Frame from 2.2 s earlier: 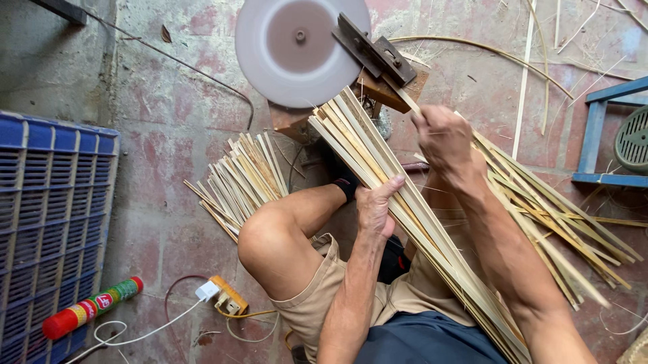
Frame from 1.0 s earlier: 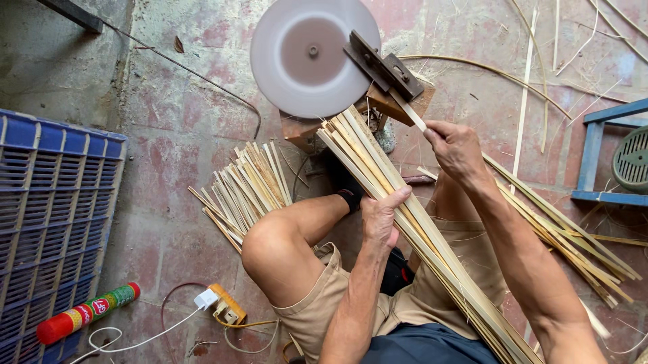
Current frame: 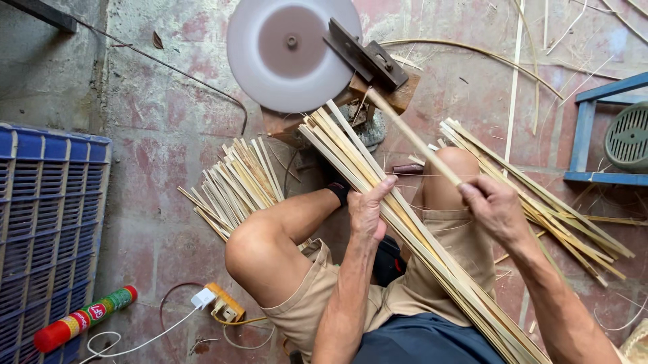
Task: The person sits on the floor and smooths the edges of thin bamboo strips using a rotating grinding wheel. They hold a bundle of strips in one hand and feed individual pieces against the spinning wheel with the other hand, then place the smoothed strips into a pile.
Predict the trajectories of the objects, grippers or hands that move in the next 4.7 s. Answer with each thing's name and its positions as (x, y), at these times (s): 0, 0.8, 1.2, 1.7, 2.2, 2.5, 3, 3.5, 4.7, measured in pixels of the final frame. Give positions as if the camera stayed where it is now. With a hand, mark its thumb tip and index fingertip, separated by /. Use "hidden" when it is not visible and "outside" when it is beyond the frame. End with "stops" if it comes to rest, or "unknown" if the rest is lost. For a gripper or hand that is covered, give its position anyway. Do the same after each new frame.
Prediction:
thin bamboo strip: (480, 202) (500, 189) hidden hidden hidden hidden hidden hidden hidden
thin bamboo strip: hidden (417, 212) (456, 206) (460, 174) hidden hidden hidden hidden hidden
thin bamboo strip: hidden hidden hidden (421, 220) (428, 218) (430, 219) (487, 187) (516, 190) hidden
thin bamboo strip: hidden hidden hidden hidden hidden hidden hidden (424, 219) (468, 175)
left hand: (391, 182)/(382, 175) (390, 179)/(382, 170) (395, 180)/(386, 169) (392, 183)/(381, 172) (399, 183)/(388, 171) (401, 184)/(394, 176) (394, 189)/(391, 176) (396, 182)/(385, 174) (406, 189)/(398, 168)
right hand: (463, 189)/(460, 191) (459, 152)/(457, 143) (446, 196)/(441, 194) (411, 118)/(405, 110) (470, 197)/(473, 186) (435, 210)/(434, 198) (428, 136)/(424, 129) (480, 165)/(477, 155) (413, 127)/(417, 120)

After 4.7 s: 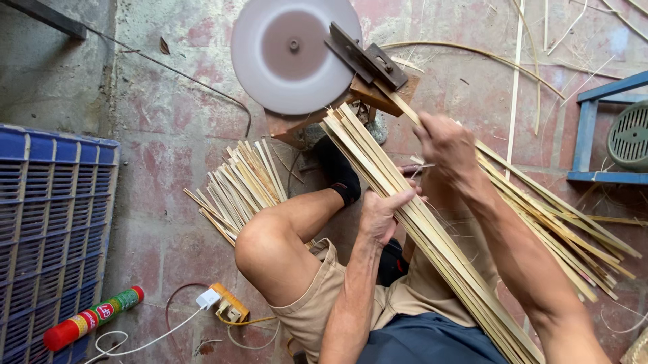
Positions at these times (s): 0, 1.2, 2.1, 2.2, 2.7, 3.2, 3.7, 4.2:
bundle of bamboo strips: (427, 233) (418, 242) (424, 236) (423, 237) (418, 238) (416, 236) (415, 234) (420, 239)
thin bamboo strip: hidden (519, 226) (543, 221) hidden hidden hidden hidden hidden
thin bamboo strip: hidden hidden hidden hidden (505, 222) (466, 181) hidden hidden
thin bamboo strip: hidden hidden hidden hidden hidden hidden (436, 217) (476, 185)
left hand: (411, 193)/(403, 172) (388, 190)/(378, 177) (401, 188)/(393, 182) (405, 187)/(394, 178) (398, 186)/(387, 179) (396, 187)/(385, 180) (399, 184)/(389, 176) (403, 189)/(389, 182)
right hand: (419, 131)/(423, 125) (479, 187)/(479, 174) (505, 188)/(509, 169) (479, 196)/(495, 179) (456, 182)/(457, 168) (398, 118)/(404, 122) (435, 215)/(435, 203) (422, 139)/(426, 139)

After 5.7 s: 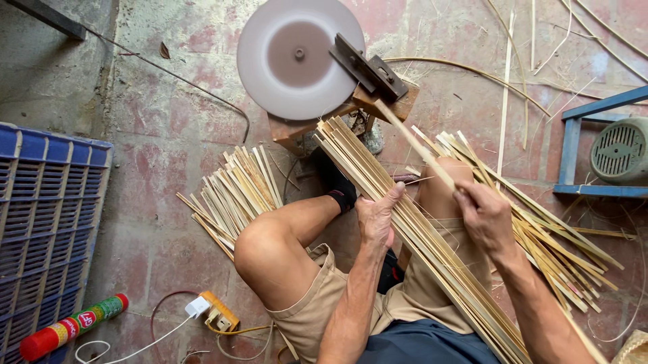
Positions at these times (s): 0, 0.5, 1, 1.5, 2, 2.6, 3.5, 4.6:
thin bamboo strip: (488, 229) (458, 183) hidden hidden hidden hidden hidden hidden
thin bamboo strip: hidden hidden hidden (476, 201) (459, 179) hidden hidden hidden
thin bamboo strip: hidden hidden hidden hidden (431, 228) (459, 219) (493, 197) hidden
thin bamboo strip: hidden hidden hidden hidden hidden hidden (437, 234) (505, 207)
right hand: (457, 196)/(458, 187) (401, 121)/(404, 117) (459, 211)/(465, 198) (437, 155)/(432, 144) (414, 129)/(410, 127) (444, 212)/(438, 208) (461, 164)/(456, 156) (462, 176)/(465, 161)

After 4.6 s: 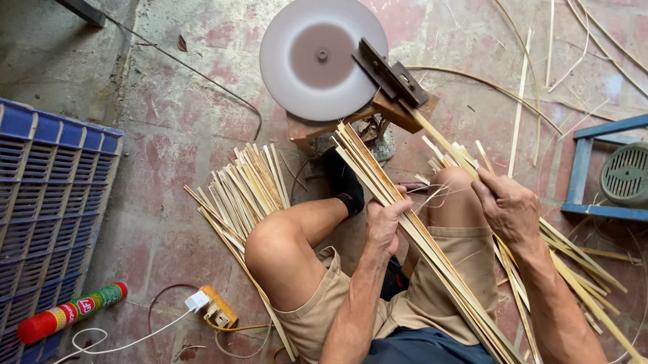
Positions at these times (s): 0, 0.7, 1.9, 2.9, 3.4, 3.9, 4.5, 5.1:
bundle of bamboo strips: (425, 243) (424, 242) (430, 248) (431, 243) (436, 252) (441, 246) (433, 247) (427, 245)
thin bamboo strip: (516, 218) (484, 205) hidden hidden hidden hidden hidden hidden
thin bamboo strip: hidden hidden hidden hidden (500, 235) (505, 220) (498, 211) (492, 209)
left hand: (410, 202)/(404, 191) (413, 198)/(405, 189) (408, 197)/(399, 186) (413, 191)/(401, 181) (407, 188)/(399, 184) (416, 201)/(408, 185) (412, 193)/(401, 185) (411, 192)/(401, 185)
right hand: (475, 185)/(478, 171) (434, 157)/(441, 141) (463, 198)/(462, 188) (486, 199)/(497, 187) (477, 209)/(477, 199) (478, 188)/(473, 189) (459, 170)/(462, 162) (441, 153)/(441, 147)

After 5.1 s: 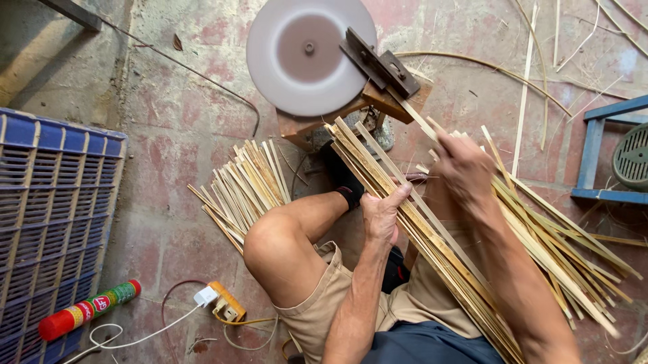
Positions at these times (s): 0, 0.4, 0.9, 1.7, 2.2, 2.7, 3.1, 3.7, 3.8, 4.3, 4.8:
thin bamboo strip: (441, 235) (452, 227) (491, 200) hidden hidden hidden hidden hidden hidden hidden hidden
thin bamboo strip: hidden hidden hidden (440, 225) (495, 210) (495, 199) hidden hidden hidden hidden hidden
thin bamboo strip: hidden hidden hidden hidden hidden hidden (442, 231) (488, 195) (479, 182) (502, 212) (529, 228)
left hand: (408, 187)/(399, 181) (410, 185)/(405, 178) (411, 201)/(398, 175) (410, 185)/(401, 184) (408, 188)/(401, 184) (410, 191)/(401, 182) stops
right hand: (439, 146)/(439, 140) (446, 214)/(447, 207) (447, 153)/(451, 152) (445, 214)/(456, 191) (443, 155)/(446, 147) (440, 143)/(439, 131) (438, 224)/(436, 214) (438, 144)/(439, 141) (429, 131)/(431, 131) (475, 184)/(477, 171) (485, 187)/(484, 177)

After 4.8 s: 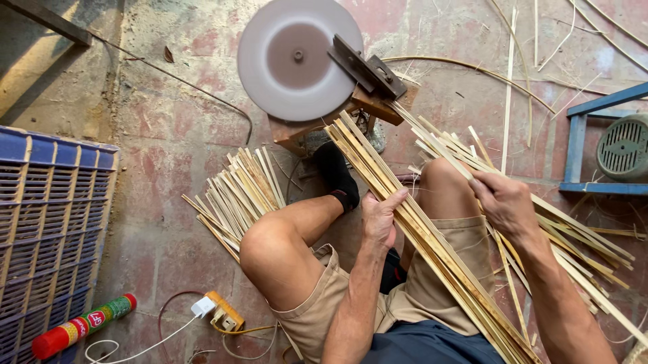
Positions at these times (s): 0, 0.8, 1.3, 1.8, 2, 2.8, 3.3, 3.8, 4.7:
bundle of bamboo strips: (429, 239) (422, 231) (419, 234) (419, 241) (419, 241) (420, 241) (419, 242) (416, 232) (415, 241)
thin bamboo strip: (516, 220) (457, 177) (519, 198) hidden hidden hidden hidden hidden hidden
thin bamboo strip: hidden hidden (430, 219) (501, 231) (496, 218) (505, 202) hidden hidden hidden
thin bamboo strip: hidden hidden hidden hidden hidden (432, 233) (473, 217) (455, 177) hidden
left hand: (404, 192)/(397, 184) (403, 190)/(400, 186) (401, 188)/(393, 181) (397, 187)/(395, 187) (396, 188)/(392, 184) (399, 188)/(396, 186) (390, 184)/(390, 185) (398, 189)/(396, 177) (392, 183)/(395, 185)
right hand: (472, 183)/(471, 173) (402, 119)/(413, 94) (496, 190)/(504, 171) (461, 197)/(460, 191) (465, 189)/(464, 189) (452, 168)/(451, 159) (448, 202)/(446, 188) (408, 130)/(410, 131) (456, 195)/(452, 191)

